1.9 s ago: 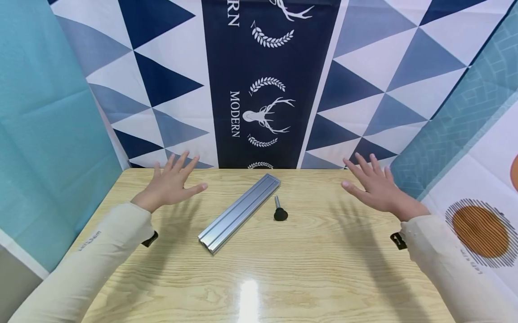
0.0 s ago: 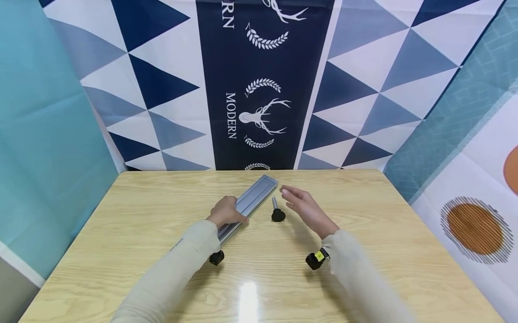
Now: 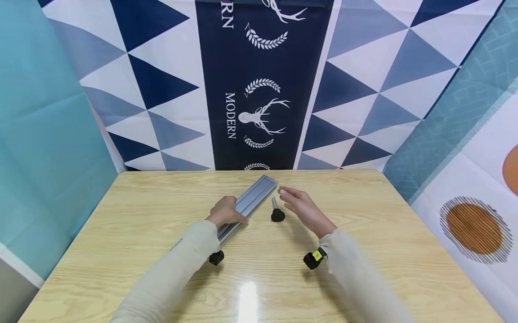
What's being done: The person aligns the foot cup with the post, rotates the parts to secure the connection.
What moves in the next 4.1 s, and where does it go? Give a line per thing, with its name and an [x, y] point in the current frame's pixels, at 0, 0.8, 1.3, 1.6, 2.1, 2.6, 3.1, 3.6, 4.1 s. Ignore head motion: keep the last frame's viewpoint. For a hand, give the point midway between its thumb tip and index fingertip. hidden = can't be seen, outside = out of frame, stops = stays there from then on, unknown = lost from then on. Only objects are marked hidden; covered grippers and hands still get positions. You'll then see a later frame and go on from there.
silver aluminum profile post: [239, 213] [238, 211] [238, 206] [240, 204] [241, 203] [241, 206] [243, 199] [245, 191] [248, 182]
left hand: [253, 214] [250, 212] [251, 208] [251, 206] [251, 203] [250, 197] [248, 195] [251, 194] [255, 192]
right hand: [289, 189] [278, 187] [271, 187] [268, 189] [268, 185] [268, 181] [267, 172] [265, 165] [265, 165]

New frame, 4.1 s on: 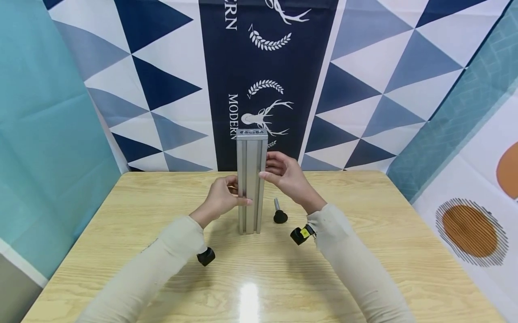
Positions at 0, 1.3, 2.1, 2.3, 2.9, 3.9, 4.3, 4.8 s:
black foot cup with threaded stem: [279, 214] [279, 214] [279, 214] [277, 214] [280, 214] [302, 181] [311, 142] [291, 117]
left hand: [258, 193] [260, 181] [261, 170] stops
right hand: [268, 166] [274, 171] [293, 208] [288, 212] [288, 219] [316, 178] [329, 138] [310, 107]

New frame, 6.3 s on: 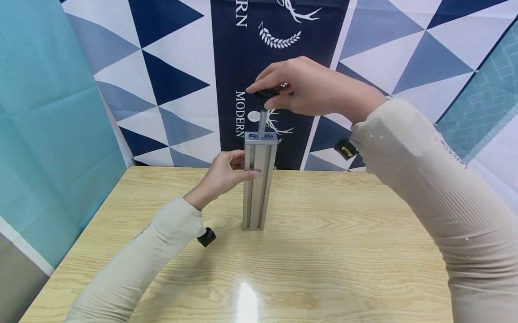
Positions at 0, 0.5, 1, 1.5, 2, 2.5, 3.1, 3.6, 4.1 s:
right hand: [268, 98] [273, 97] [270, 97] [273, 96] [266, 86] [267, 96] [270, 92] [266, 100] [273, 98]

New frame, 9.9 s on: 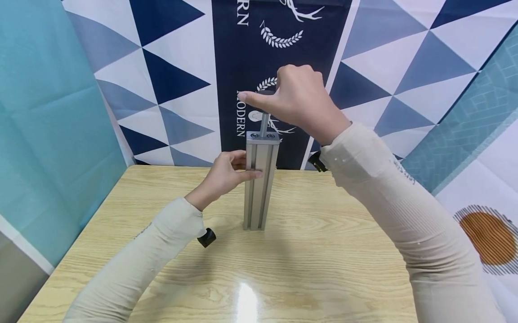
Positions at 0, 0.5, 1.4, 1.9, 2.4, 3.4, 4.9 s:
right hand: [271, 100] [268, 95] [266, 86] [270, 102] stops

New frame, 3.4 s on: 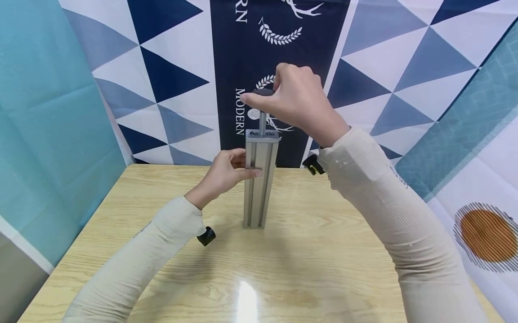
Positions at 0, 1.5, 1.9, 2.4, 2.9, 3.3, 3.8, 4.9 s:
right hand: [270, 97] [271, 97] [262, 96] [271, 100] [268, 92] [270, 100] [271, 107] [274, 101]

